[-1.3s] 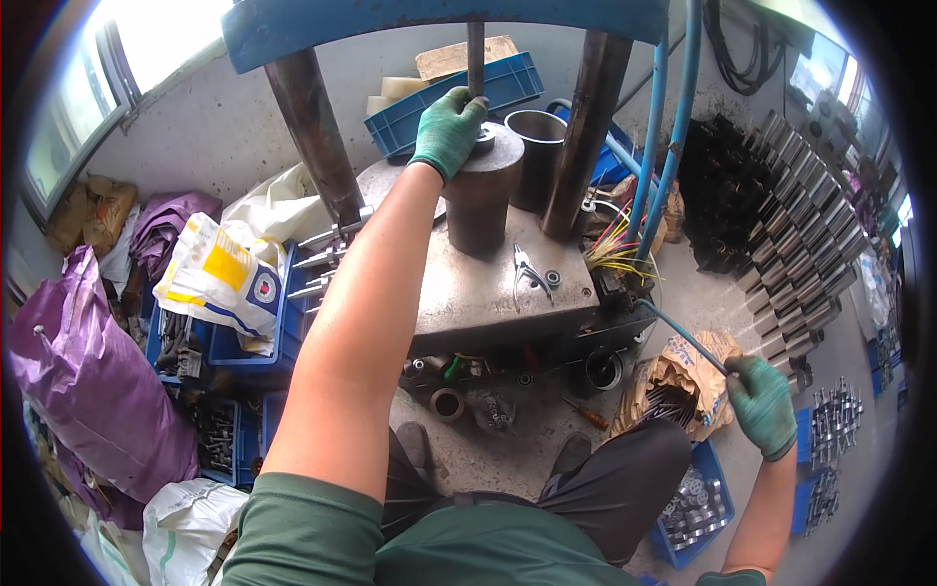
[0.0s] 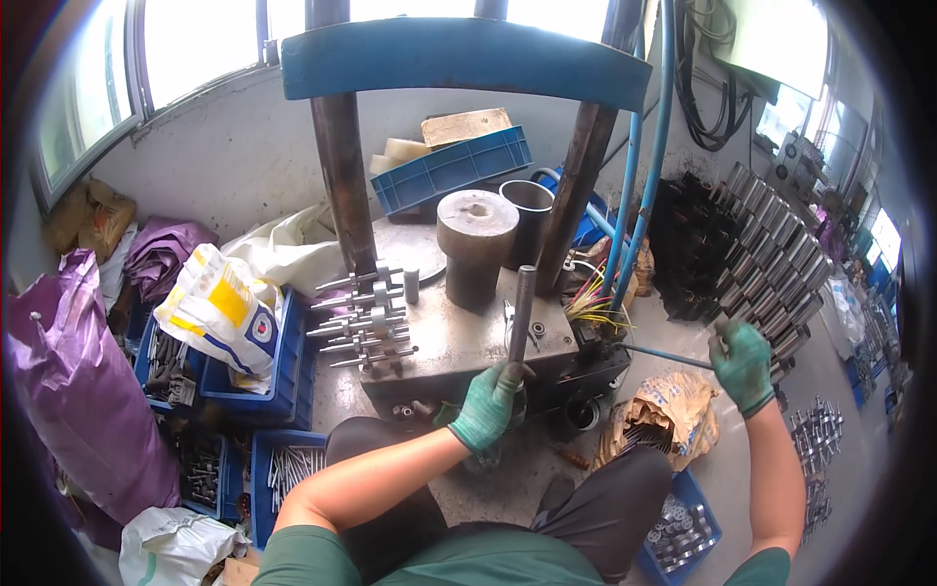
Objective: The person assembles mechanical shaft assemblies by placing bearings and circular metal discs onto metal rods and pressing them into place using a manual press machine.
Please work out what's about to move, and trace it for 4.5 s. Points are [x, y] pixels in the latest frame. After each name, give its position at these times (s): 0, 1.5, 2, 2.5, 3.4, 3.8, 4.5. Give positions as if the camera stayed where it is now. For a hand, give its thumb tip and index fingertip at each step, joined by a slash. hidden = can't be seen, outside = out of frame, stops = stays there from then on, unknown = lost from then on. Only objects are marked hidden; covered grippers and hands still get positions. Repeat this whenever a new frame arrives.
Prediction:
steel sleeve tube: [523, 312] [475, 337] stops
assembled shaft with rotor disc: [509, 393] [388, 384] [383, 383] [372, 386] stops
left hand: [519, 363]/[531, 375] [365, 380]/[376, 374] [355, 386]/[365, 387] [234, 443]/[238, 440] [325, 530]/[299, 534] [330, 527]/[316, 538] [319, 530]/[311, 544]
right hand: [715, 339]/[719, 325] [546, 422]/[543, 413] [548, 415]/[543, 407] [564, 400]/[557, 390] [570, 417]/[565, 409] [568, 422]/[565, 414] [561, 425]/[559, 416]

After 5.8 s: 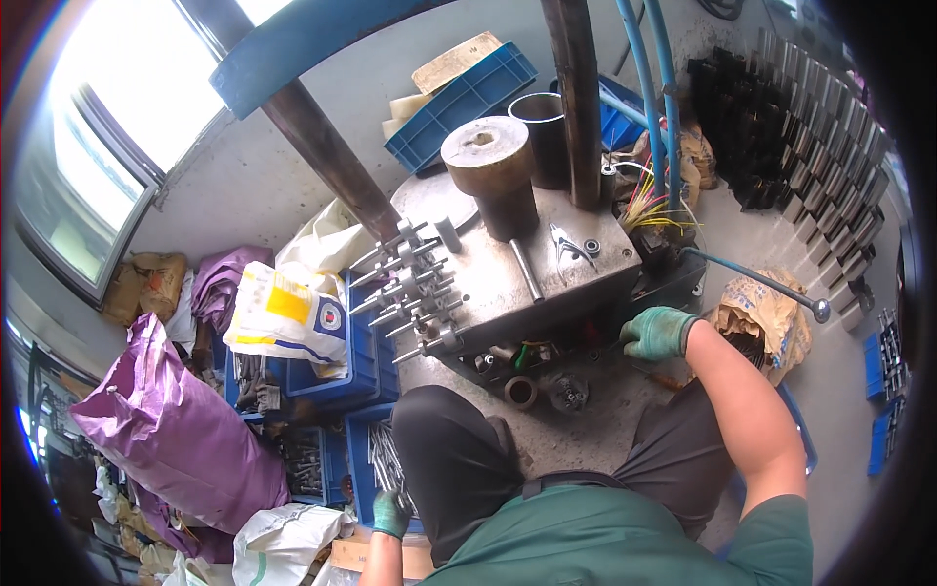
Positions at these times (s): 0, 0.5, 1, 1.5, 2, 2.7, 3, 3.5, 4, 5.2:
bunch of steel rods: [387, 461] [488, 289] [514, 248] [517, 248] [523, 256] stops
translucent plastic bearing tube: [448, 234] [448, 234] [448, 234] [448, 234] [460, 237] [475, 240] [501, 215] [581, 309] [550, 261] [587, 175]
left hand: [404, 479]/[405, 477] [491, 311]/[494, 309] [534, 285]/[520, 269] [552, 281]/[531, 256] [520, 217]/[484, 198] [517, 247]/[511, 232] [536, 232]/[523, 220] [605, 267]/[604, 275] [551, 236]/[551, 249] [523, 267]/[557, 271]
right hand: [645, 355]/[643, 345] [641, 346]/[636, 336] [645, 351]/[643, 341] [631, 369]/[628, 357] [625, 368]/[624, 353] [641, 365]/[638, 353] [629, 341]/[621, 318] [593, 350]/[580, 321] [592, 250]/[579, 252] [619, 181]/[633, 141]

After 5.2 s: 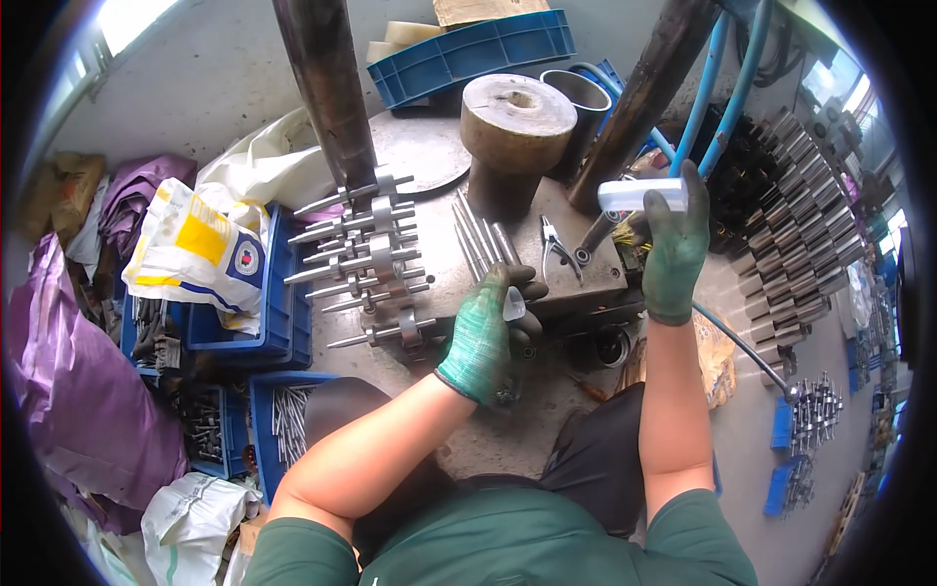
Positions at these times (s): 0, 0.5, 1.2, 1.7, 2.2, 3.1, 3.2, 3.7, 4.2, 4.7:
single steel rod: hidden hidden hidden hidden hidden [531, 310] [535, 316] [559, 318] [574, 325] [578, 329]
translucent plastic bearing tube: [641, 195] [547, 297] [290, 192] hidden hidden hidden hidden hidden hidden hidden
single small bearing: hidden hidden hidden hidden [611, 213] [611, 213] [611, 213] [611, 224] [586, 280] [590, 295]
left hand: [498, 264]/[530, 273] [506, 262]/[519, 272] [279, 226]/[298, 220] [214, 288]/[249, 269] [503, 333]/[495, 304] [543, 347]/[540, 322] [547, 348]/[543, 324] [560, 361]/[563, 335] [577, 372]/[569, 350] [575, 370]/[568, 347]
right hand: [642, 201]/[669, 164] [574, 314]/[559, 278] [590, 295]/[578, 244] [628, 275]/[630, 244] [611, 245]/[618, 216] [616, 229]/[621, 202] [615, 230]/[619, 202] [610, 237]/[609, 216] [609, 276]/[593, 254] [603, 284]/[576, 276]

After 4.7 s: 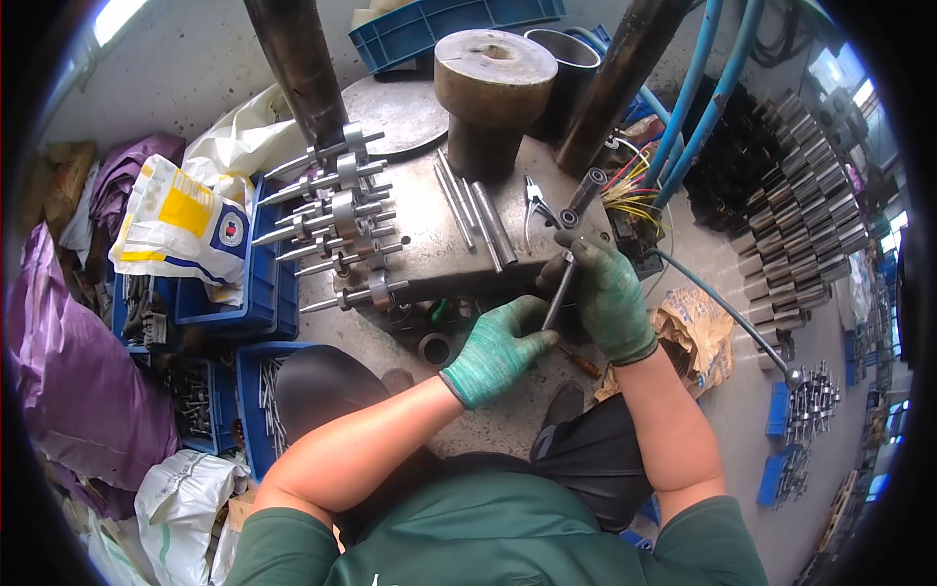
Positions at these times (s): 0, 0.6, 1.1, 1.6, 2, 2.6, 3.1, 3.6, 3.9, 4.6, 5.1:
single steel rod: [559, 293] [656, 277] [671, 472] hidden hidden hidden [718, 511] [648, 417] [576, 333] [539, 326] [564, 390]
single small bearing: [571, 256] [662, 261] hidden hidden hidden hidden hidden hidden hidden hidden hidden
bunch of slotted metal discs: hidden hidden hidden hidden hidden [665, 470] [712, 482] [558, 358] [506, 327] [512, 320] [550, 352]
single slotted metal disc: hidden hidden hidden hidden hidden hidden hidden [591, 373] [545, 325] [530, 315] [556, 332]
left hand: [557, 338]/[551, 314] [505, 342]/[549, 314] [514, 375]/[519, 370] [467, 392]/[468, 376] [457, 388]/[454, 374] [470, 399]/[468, 383] [525, 421]/[536, 401] [538, 360]/[568, 332] [509, 320]/[526, 305] [523, 349]/[500, 303] [532, 363]/[543, 327]
right hand: [585, 244]/[557, 236] [654, 301]/[642, 287] [664, 471]/[669, 463] [662, 445]/[666, 439] [658, 432]/[657, 430] [659, 477]/[665, 473] [701, 508]/[713, 499] [617, 384]/[593, 364] [582, 329]/[563, 299] [542, 337]/[547, 294] [571, 321]/[537, 328]

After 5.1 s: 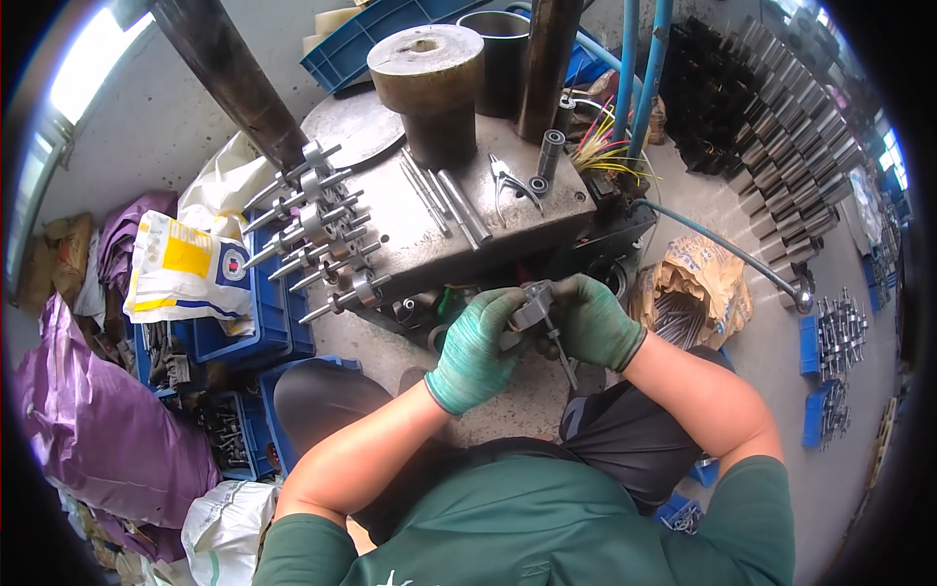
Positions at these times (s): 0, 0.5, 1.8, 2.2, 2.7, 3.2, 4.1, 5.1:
single steel rod: [562, 356] hidden hidden hidden hidden [537, 306] [532, 264] [523, 282]
bunch of slotted metal discs: [524, 315] [521, 312] [476, 332] [443, 289] stops
single slotted metal disc: [542, 299] [555, 288] [565, 311] [563, 304] [556, 275] [527, 252] [455, 40] [429, 43]
left hand: [525, 334]/[524, 295] [509, 324]/[515, 291] [460, 292]/[467, 293] [420, 286]/[425, 280] [425, 306]/[444, 307] [550, 327]/[555, 312] [534, 257]/[541, 263] [532, 283]/[531, 273]
right hand: [555, 285]/[525, 299] [550, 288]/[539, 287] [565, 331]/[574, 310] [558, 324]/[564, 297] [558, 283]/[543, 257] [526, 277]/[532, 232] [458, 56]/[456, 23] [736, 218]/[723, 205]

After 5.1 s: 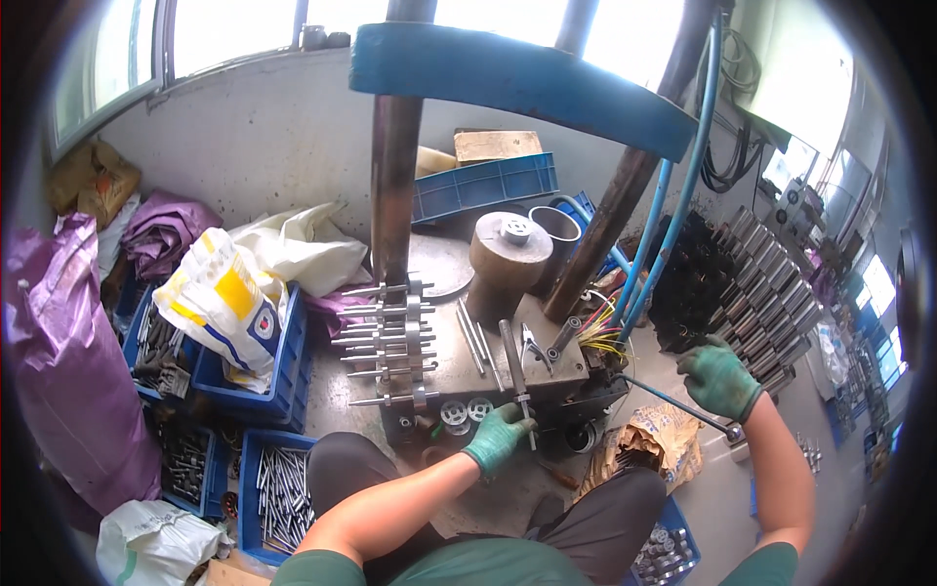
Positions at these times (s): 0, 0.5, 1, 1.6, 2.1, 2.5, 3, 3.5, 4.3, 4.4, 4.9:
blue press lever with ball knob: [679, 404] [679, 404] [658, 345] [666, 375] [651, 402] [654, 416] [651, 426] [658, 419] [685, 379] [670, 403] [657, 420]
steel sleeve tube: [512, 356] [447, 264] [437, 136] [500, 125] [509, 133] [519, 134] [529, 132] [529, 138] stops
single steel rod: [527, 420] [513, 301] [492, 201] [503, 203] [506, 198] [514, 195] stops
single small bearing: [523, 397] [500, 293] [476, 180] [506, 172] [511, 180] [516, 182] stops
left hand: [535, 422]/[534, 415] [523, 302]/[507, 264] [493, 188]/[484, 173] [513, 194]/[510, 178] [519, 200]/[509, 195] [525, 201]/[514, 200] stops
right hand: [692, 383]/[685, 376] [721, 386]/[727, 366] [709, 281]/[709, 286] [714, 341]/[722, 328] [693, 437]/[685, 420] [688, 463]/[684, 453] [673, 479]/[680, 479] [684, 466]/[690, 467] [730, 352]/[731, 325] [712, 418]/[708, 400] [681, 471]/[682, 471]

